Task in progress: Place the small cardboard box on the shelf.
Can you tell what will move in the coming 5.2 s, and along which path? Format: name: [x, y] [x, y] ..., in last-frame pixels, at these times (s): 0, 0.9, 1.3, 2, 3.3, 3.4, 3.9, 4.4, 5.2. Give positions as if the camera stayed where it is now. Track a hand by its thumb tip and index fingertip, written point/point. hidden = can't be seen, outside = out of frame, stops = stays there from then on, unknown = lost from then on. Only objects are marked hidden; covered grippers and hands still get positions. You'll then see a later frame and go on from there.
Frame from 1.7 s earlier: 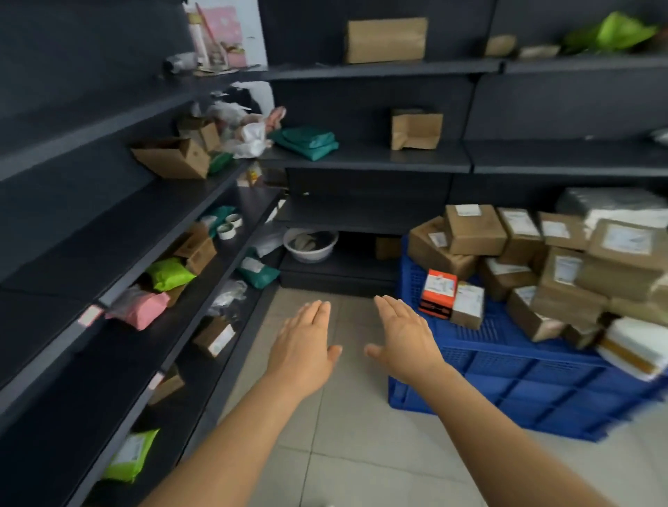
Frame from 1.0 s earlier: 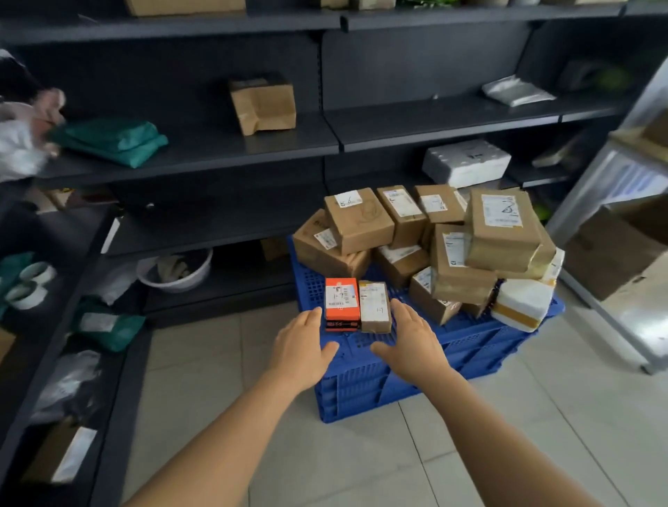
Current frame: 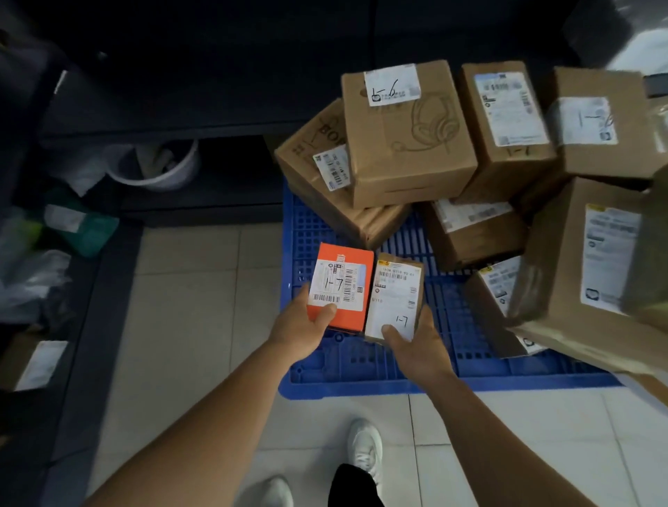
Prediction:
small orange box: [340, 285] [179, 385] hidden hidden hidden hidden hidden hidden hidden
small cardboard box marked 1-7: [395, 299] [312, 344] outside hidden hidden hidden hidden hidden hidden
left hand: [333, 305]/[321, 284] [179, 441]/[139, 395] unknown
right hand: [384, 326]/[421, 303] [337, 405]/[350, 336] outside unknown

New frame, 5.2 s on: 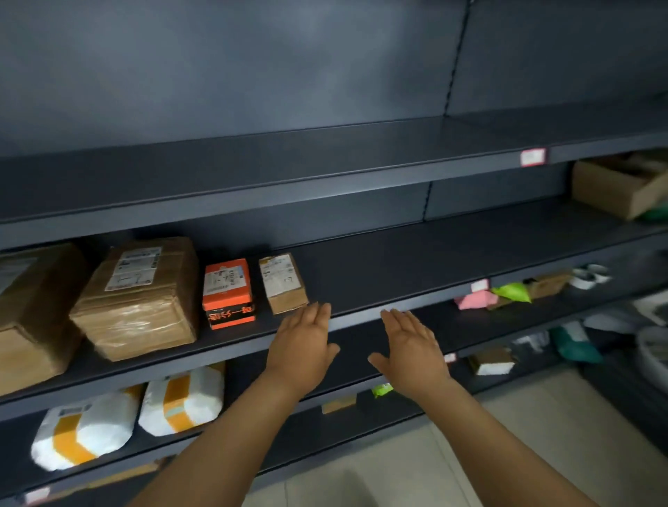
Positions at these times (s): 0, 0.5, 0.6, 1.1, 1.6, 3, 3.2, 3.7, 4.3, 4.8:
left hand: [341, 335]/[330, 291] [566, 422]/[554, 355] [646, 461]/[633, 386] outside unknown
right hand: [369, 347]/[386, 301] [598, 451]/[638, 395] outside outside unknown

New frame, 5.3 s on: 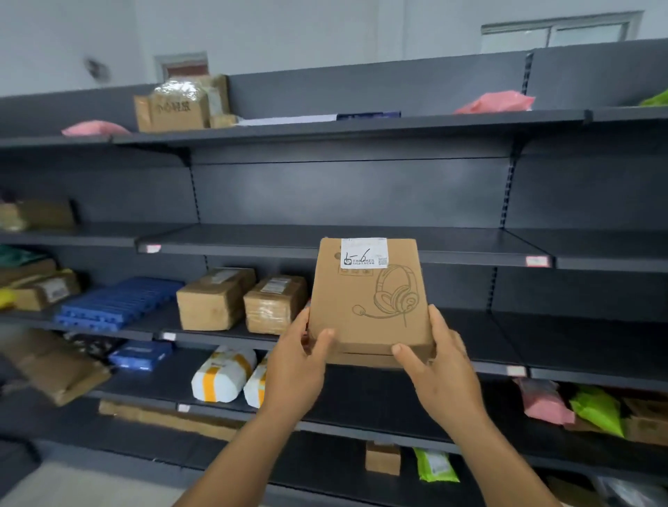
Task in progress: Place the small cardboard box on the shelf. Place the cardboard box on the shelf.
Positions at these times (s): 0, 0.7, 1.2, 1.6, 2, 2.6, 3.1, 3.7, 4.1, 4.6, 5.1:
cardboard box with headset drawing: [371, 299] [254, 239] [223, 225] stops
left hand: [332, 328]/[330, 305] [234, 244]/[223, 228] [202, 226]/[200, 210] [206, 224]/[210, 215] [241, 231]/[240, 208] [327, 273]/[331, 248] [471, 380]/[483, 338] outside outside unknown
right hand: [398, 342]/[434, 298] [274, 241]/[282, 215] [230, 222]/[235, 204] [222, 227]/[233, 208] [245, 232]/[260, 211] [335, 282]/[360, 255] [486, 401]/[536, 367] outside unknown

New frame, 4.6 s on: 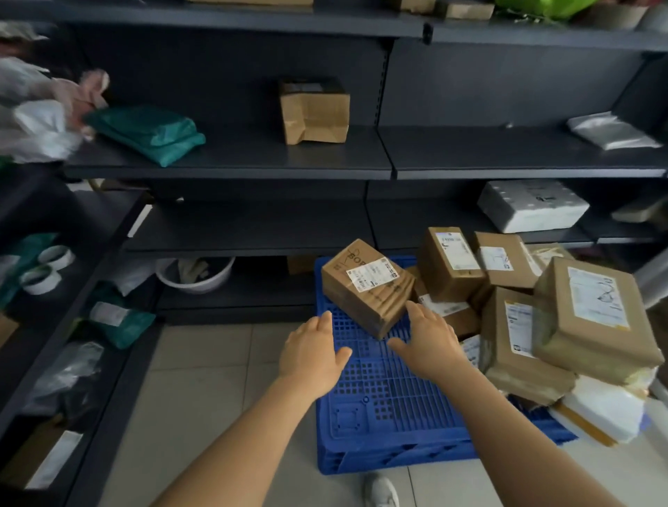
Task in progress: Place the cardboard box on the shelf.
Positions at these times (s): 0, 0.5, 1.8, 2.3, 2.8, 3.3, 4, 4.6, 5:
cardboard box with BOPP print: [367, 286] [367, 284] [269, 309] [10, 506] hidden hidden hidden hidden hidden
left hand: [350, 340]/[327, 301] [389, 306]/[356, 284] [305, 364]/[238, 336] outside unknown
right hand: [387, 335]/[406, 301] [395, 287]/[405, 265] [311, 334]/[323, 276] outside/[97, 484] unknown

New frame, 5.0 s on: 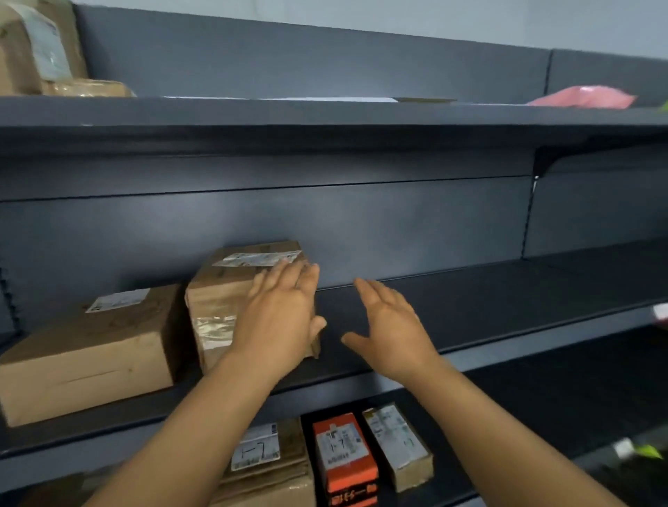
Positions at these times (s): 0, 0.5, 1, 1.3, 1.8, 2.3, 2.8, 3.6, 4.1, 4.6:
left hand: [328, 306]/[319, 247] [603, 423]/[571, 340] unknown
right hand: [340, 328]/[357, 268] [617, 461]/[638, 379] unknown

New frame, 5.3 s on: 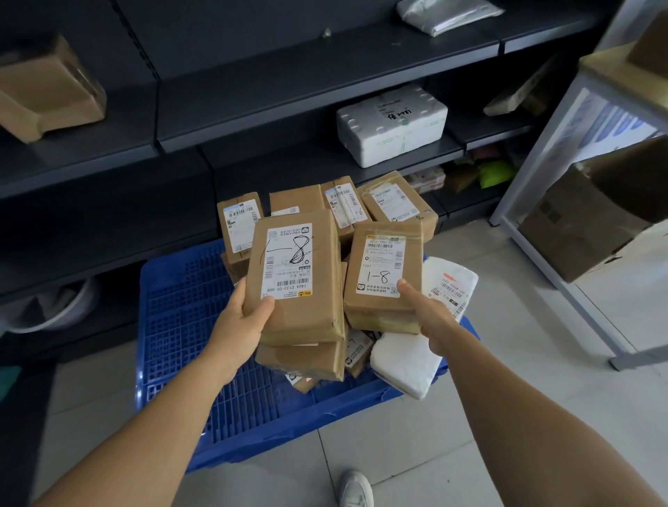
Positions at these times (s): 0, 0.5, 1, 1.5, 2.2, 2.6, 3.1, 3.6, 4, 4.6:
cardboard box marked 1-8 with yellow-cornered label: [294, 275] [290, 274] [291, 274] [290, 275] [158, 294] outside hidden hidden hidden hidden
taped cardboard box marked 1-8: [384, 275] [379, 266] [383, 267] [386, 263] [297, 249] [74, 342] hidden hidden hidden hidden
left hand: [272, 295]/[267, 268] [267, 291]/[258, 265] [267, 292]/[255, 265] [265, 291]/[255, 275] [107, 348]/[86, 319] outside unknown
right hand: [396, 276]/[405, 295] [397, 269]/[410, 283] [406, 269]/[413, 278] [419, 285]/[412, 283] [319, 282]/[318, 282] [66, 429]/[78, 402] unknown

